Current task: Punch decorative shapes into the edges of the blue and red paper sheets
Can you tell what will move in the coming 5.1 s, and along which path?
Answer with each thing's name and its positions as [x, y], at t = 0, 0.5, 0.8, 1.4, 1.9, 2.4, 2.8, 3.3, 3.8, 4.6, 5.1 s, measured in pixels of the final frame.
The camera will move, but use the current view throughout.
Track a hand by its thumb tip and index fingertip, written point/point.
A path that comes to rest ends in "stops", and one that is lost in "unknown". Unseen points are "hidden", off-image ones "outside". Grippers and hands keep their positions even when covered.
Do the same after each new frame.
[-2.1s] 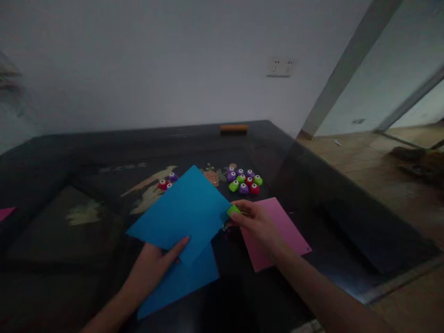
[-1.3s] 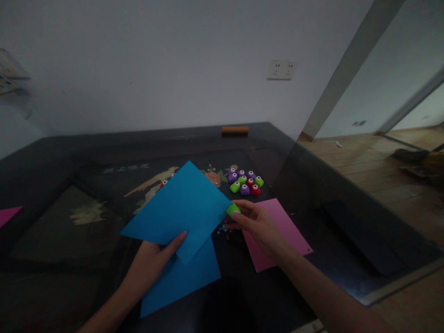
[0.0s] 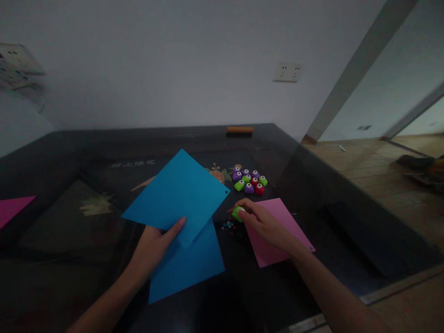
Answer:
blue paper sheet: [179, 197] [182, 198] [184, 199] [190, 201] [188, 200] [192, 201] [203, 210] [212, 209] [222, 208] [280, 230] [277, 231]
green craft punch: [238, 213] [242, 205] [243, 202] [263, 190] [259, 188] stops
left hand: [183, 215]/[176, 204] [184, 217]/[183, 215] [185, 219]/[185, 217] [187, 222]/[189, 220] [187, 222]/[188, 224] [190, 224]/[189, 222] [196, 232]/[194, 232] [189, 219]/[188, 225] [196, 218]/[189, 197] [254, 229]/[251, 226] [252, 231]/[252, 226]
right hand: [237, 211]/[232, 213] [240, 213]/[235, 200] [241, 208]/[239, 193] [261, 195]/[260, 187] [258, 191]/[258, 185] [261, 185]/[261, 180] [239, 193]/[234, 195] [238, 205]/[241, 202] [248, 203]/[249, 200] [301, 222]/[294, 203] [297, 224]/[291, 208]

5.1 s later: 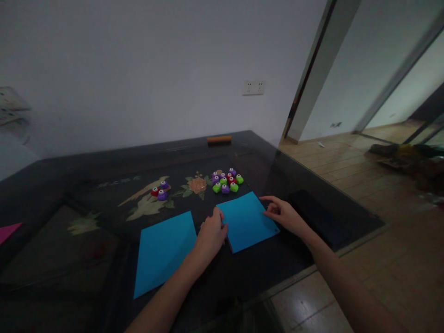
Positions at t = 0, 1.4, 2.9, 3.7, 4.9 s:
blue paper sheet: [164, 250] [164, 250] [164, 250] [158, 251] [152, 244]
left hand: [226, 224]/[226, 220] [222, 224]/[219, 207] [160, 219]/[168, 213] [148, 240]/[149, 226] [142, 222]/[142, 222]
right hand: [263, 212]/[259, 200] [264, 206]/[260, 199] [269, 201]/[266, 199] [182, 231]/[183, 210] [185, 215]/[184, 208]

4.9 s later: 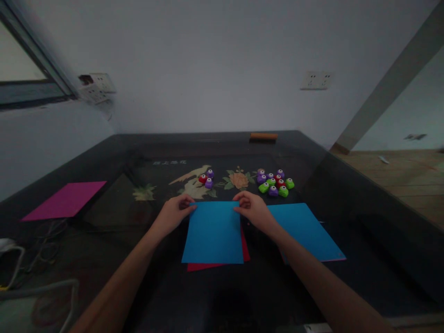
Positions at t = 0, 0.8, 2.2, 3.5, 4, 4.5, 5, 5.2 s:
blue paper sheet: [214, 231] [225, 200] [251, 176] [266, 161] [283, 166] [278, 181] [261, 184] [260, 181]
purple craft punch: [209, 183] hidden [208, 183] [233, 194] [250, 204] [251, 210] [239, 200] [240, 205]
left hand: [197, 206]/[195, 205] [207, 207]/[210, 206] [212, 184]/[207, 180] [231, 193]/[232, 189] [249, 204]/[249, 198] [255, 211]/[252, 204] [241, 202]/[239, 193] [246, 209]/[241, 196]
right hand: [235, 209]/[234, 202] [240, 194]/[239, 190] [250, 190]/[251, 185] [258, 186]/[255, 179] [274, 193]/[272, 185] [270, 198]/[269, 195] [267, 206]/[263, 193] [271, 199]/[266, 199]

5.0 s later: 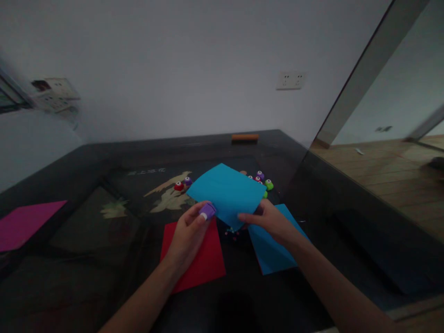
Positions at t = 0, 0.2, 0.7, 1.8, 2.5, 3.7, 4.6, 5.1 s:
blue paper sheet: [228, 192] [227, 189] [229, 193] [244, 172] [237, 176] [235, 181] stops
purple craft punch: [207, 212] [209, 217] [212, 212] [224, 221] stops
left hand: [205, 216]/[208, 204] [212, 223]/[210, 207] [217, 214]/[213, 205] [227, 222]/[224, 215] [229, 224]/[225, 218] [214, 214]/[222, 219] [228, 221]/[228, 218] [227, 221]/[228, 218]
right hand: [238, 215]/[236, 200] [241, 207]/[239, 206] [238, 210]/[237, 200] [244, 200]/[243, 201] [237, 207]/[239, 209] [236, 209]/[238, 210] stops

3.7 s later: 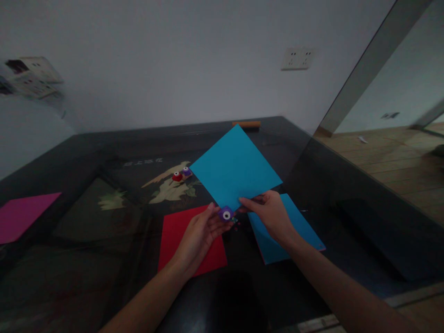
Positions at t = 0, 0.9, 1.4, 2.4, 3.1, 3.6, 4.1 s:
left hand: [214, 205]/[223, 210] [229, 213]/[229, 209] stops

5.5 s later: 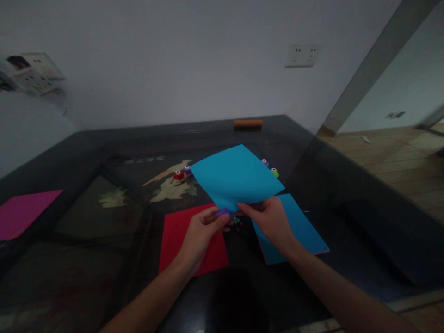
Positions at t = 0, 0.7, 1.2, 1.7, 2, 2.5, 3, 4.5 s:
blue paper sheet: [237, 177] [237, 174] [238, 171] [241, 178] [242, 183] [242, 176] [250, 168] [260, 160]
left hand: [232, 215]/[231, 208] [232, 216]/[232, 209] [233, 215]/[233, 207] [234, 214]/[234, 207] [235, 215]/[234, 208] [234, 215]/[234, 208] [239, 227]/[234, 206] [230, 225]/[233, 210]
right hand: [236, 204]/[237, 208] [237, 204]/[239, 209] [239, 204]/[239, 206] [239, 203]/[240, 209] [240, 202]/[240, 209] [241, 201]/[242, 207] [246, 194]/[247, 200] [256, 185]/[257, 193]

